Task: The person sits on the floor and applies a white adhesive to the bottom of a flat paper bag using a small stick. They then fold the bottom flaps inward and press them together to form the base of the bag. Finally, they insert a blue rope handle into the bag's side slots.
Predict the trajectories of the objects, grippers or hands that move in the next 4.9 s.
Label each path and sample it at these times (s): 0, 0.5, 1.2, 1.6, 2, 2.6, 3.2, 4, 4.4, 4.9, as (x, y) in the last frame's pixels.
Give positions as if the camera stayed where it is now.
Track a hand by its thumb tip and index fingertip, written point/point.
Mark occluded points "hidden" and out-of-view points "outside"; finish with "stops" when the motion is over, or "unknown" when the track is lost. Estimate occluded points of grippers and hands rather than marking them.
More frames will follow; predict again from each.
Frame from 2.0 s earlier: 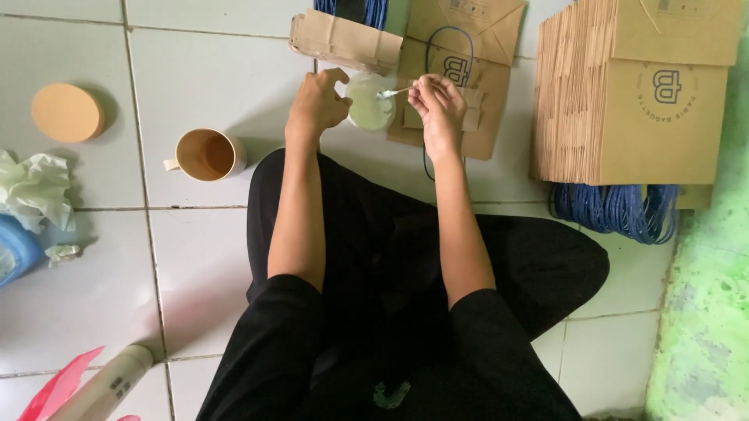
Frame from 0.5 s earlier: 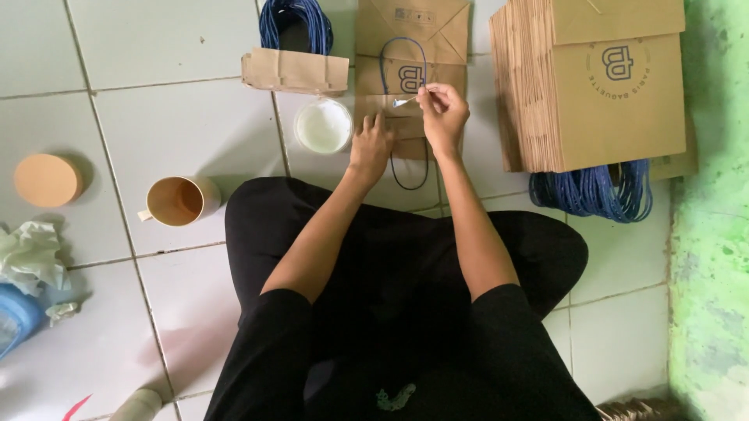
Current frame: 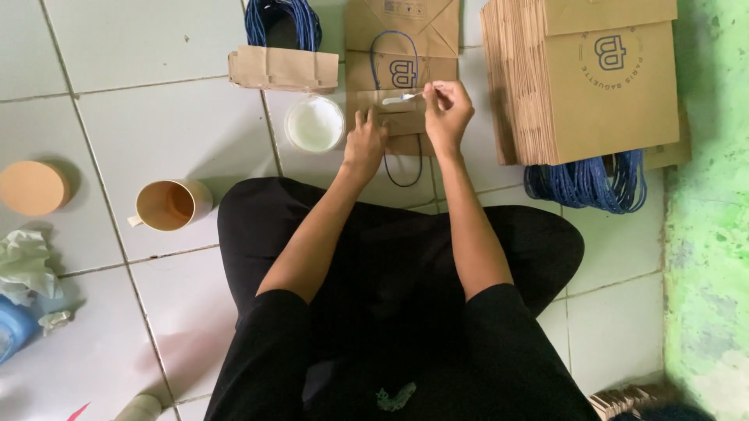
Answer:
small glue applicator stick: (413, 96) (419, 94) (416, 97) (406, 98) (403, 96) (379, 99) (398, 98) (415, 96) (418, 98) (428, 92)
left hand: (380, 132)/(384, 128) (380, 132)/(385, 126) (375, 139)/(386, 121) (372, 128)/(375, 122) (375, 139)/(379, 128) (377, 142)/(377, 132) (378, 144)/(378, 127) (380, 149)/(386, 127) (391, 140)/(393, 117) (380, 138)/(393, 120)
right hand: (427, 85)/(432, 84) (433, 84)/(439, 85) (428, 86)/(431, 90) (417, 88)/(421, 94) (411, 86)/(416, 92) (391, 91)/(397, 90) (409, 89)/(412, 89) (429, 85)/(433, 88) (430, 85)/(436, 90) (442, 82)/(444, 85)

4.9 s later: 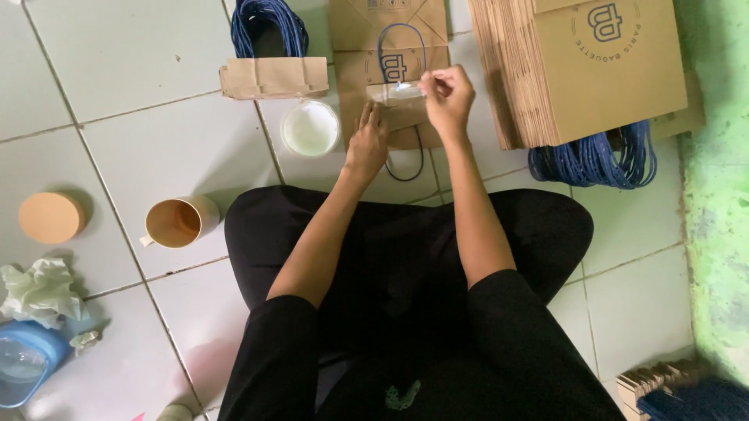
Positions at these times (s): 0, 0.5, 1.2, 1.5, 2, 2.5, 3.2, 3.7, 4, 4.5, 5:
small glue applicator stick: (412, 84) (384, 93) (431, 87) (433, 75) (424, 75) (428, 82) (435, 72) (331, 109) (321, 128) (333, 105) (353, 102)
left hand: (372, 135)/(383, 115) (376, 133)/(382, 109) (375, 137)/(379, 121) (374, 138)/(377, 130) (368, 139)/(374, 123) (368, 139)/(375, 126) (376, 139)/(378, 128) (276, 122)/(268, 112) (283, 130)/(281, 119) (284, 131)/(278, 126) (372, 176)/(358, 144)
right hand: (425, 72)/(428, 75) (391, 81)/(398, 85) (444, 72)/(448, 75) (452, 67)/(458, 69) (441, 62)/(446, 66) (441, 70)/(447, 71) (453, 57)/(461, 64) (335, 101)/(344, 98) (320, 125)/(324, 123) (349, 86)/(358, 92) (369, 84)/(379, 90)

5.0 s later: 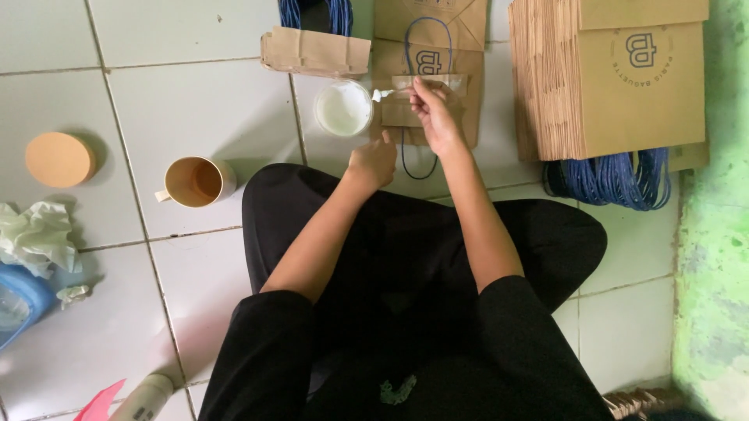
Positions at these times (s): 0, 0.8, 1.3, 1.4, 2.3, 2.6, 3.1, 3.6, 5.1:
small glue applicator stick: (392, 92) (425, 112) (454, 112) (430, 114) (463, 115) (448, 117) (464, 116) (422, 114) (418, 109)
left hand: (393, 170)/(383, 137) (388, 153)/(388, 140) (398, 159)/(396, 124) (399, 158)/(397, 124) (394, 153)/(393, 138) (396, 153)/(394, 133) (397, 156)/(395, 131) (393, 155)/(396, 121) (404, 165)/(394, 126)
right hand: (412, 77)/(418, 84) (438, 95)/(446, 104) (467, 96)/(473, 105) (443, 100)/(447, 105) (476, 99)/(478, 105) (460, 103)/(463, 103) (478, 101)/(481, 104) (430, 100)/(433, 105) (434, 96)/(441, 100)

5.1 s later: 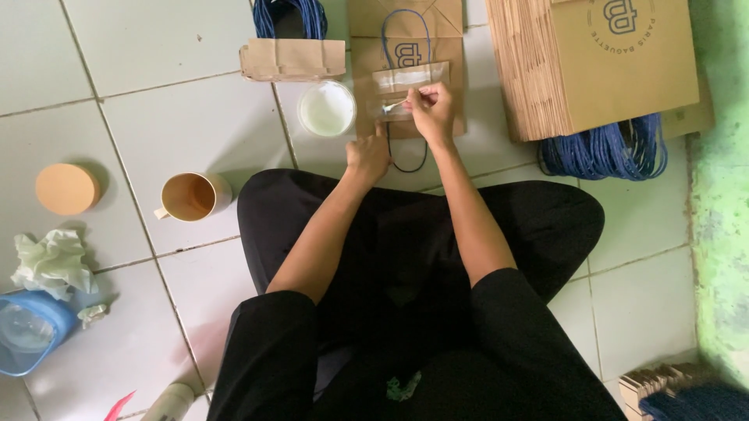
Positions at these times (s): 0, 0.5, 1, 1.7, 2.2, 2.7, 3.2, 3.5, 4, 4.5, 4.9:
small glue applicator stick: (397, 104) (388, 104) (388, 109) (391, 104) (385, 98) (387, 101) (389, 103) (438, 94) (357, 93) (440, 95) (441, 100)
left hand: (392, 160)/(377, 123) (391, 163)/(376, 125) (389, 162)/(376, 126) (389, 165)/(376, 125) (384, 157)/(376, 121) (379, 151)/(377, 121) (383, 155)/(375, 120) (387, 161)/(374, 121) stops
right hand: (410, 89)/(418, 92) (405, 89)/(411, 89) (402, 93)/(407, 90) (406, 89)/(411, 84) (404, 85)/(408, 83) (397, 89)/(399, 90) (397, 91)/(400, 94) (446, 79)/(446, 79) (370, 83)/(374, 82) (451, 74)/(458, 67) (450, 83)/(451, 77)

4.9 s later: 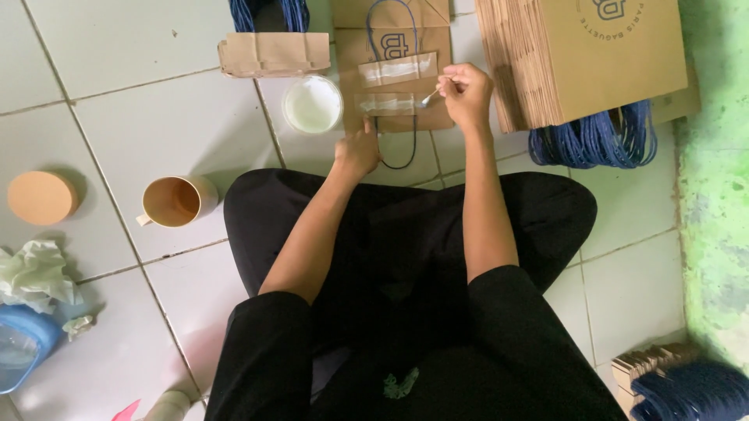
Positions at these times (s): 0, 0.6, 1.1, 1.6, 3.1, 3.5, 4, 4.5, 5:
small glue applicator stick: (433, 94) (403, 78) (337, 97) stops
flat brown paper bag with logo: (393, 49) (393, 49) (393, 49) (401, 47) (407, 34) (409, 37) (403, 45) (400, 47) (398, 49)
blue rope handle with paper strip: (394, 104) (394, 104) (394, 104) (394, 104) (418, 119) (422, 107) (420, 108) (417, 111) (417, 115)
left hand: (384, 158)/(364, 116) (378, 156)/(367, 116) (379, 152)/(369, 142) (378, 153)/(367, 143) (405, 89)/(404, 87) (412, 93)/(410, 89) (407, 103)/(407, 99) (405, 108)/(405, 107) (404, 113)/(405, 113)
right hand: (441, 77)/(443, 71) (420, 62)/(423, 56) (349, 100)/(357, 61) (430, 115)/(432, 113) (425, 144)/(424, 145) (424, 132)/(424, 139) (411, 129)/(411, 139) (406, 134)/(406, 141) (418, 137)/(417, 133)

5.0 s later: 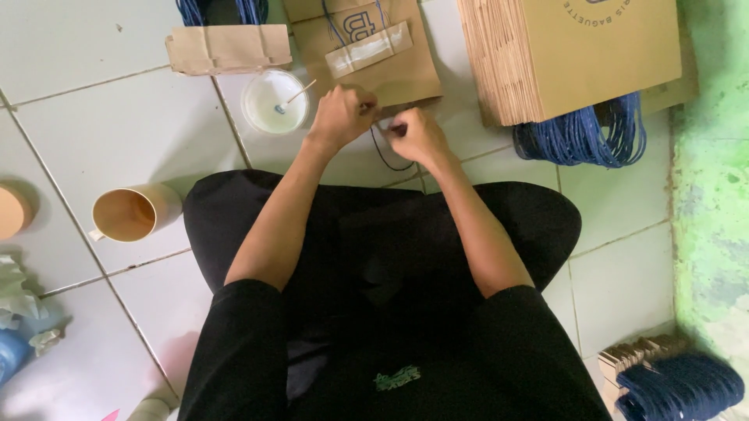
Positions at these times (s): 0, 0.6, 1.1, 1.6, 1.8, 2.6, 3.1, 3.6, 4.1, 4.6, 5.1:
left hand: (374, 110)/(376, 110) (373, 111)/(373, 111) (373, 113)/(373, 111) (373, 112)/(374, 110) (374, 113)/(373, 110) (373, 112)/(368, 112) (373, 112)/(368, 112) (366, 112)/(366, 116) (363, 110)/(365, 117) (362, 110)/(359, 123) (362, 111)/(358, 122)
right hand: (388, 137)/(388, 132) (411, 127)/(413, 120) (409, 128)/(411, 124) (409, 129)/(410, 126) (410, 129)/(410, 126) (410, 137)/(408, 130) (405, 135)/(407, 130) (391, 164)/(388, 167) (388, 178)/(390, 170) stops

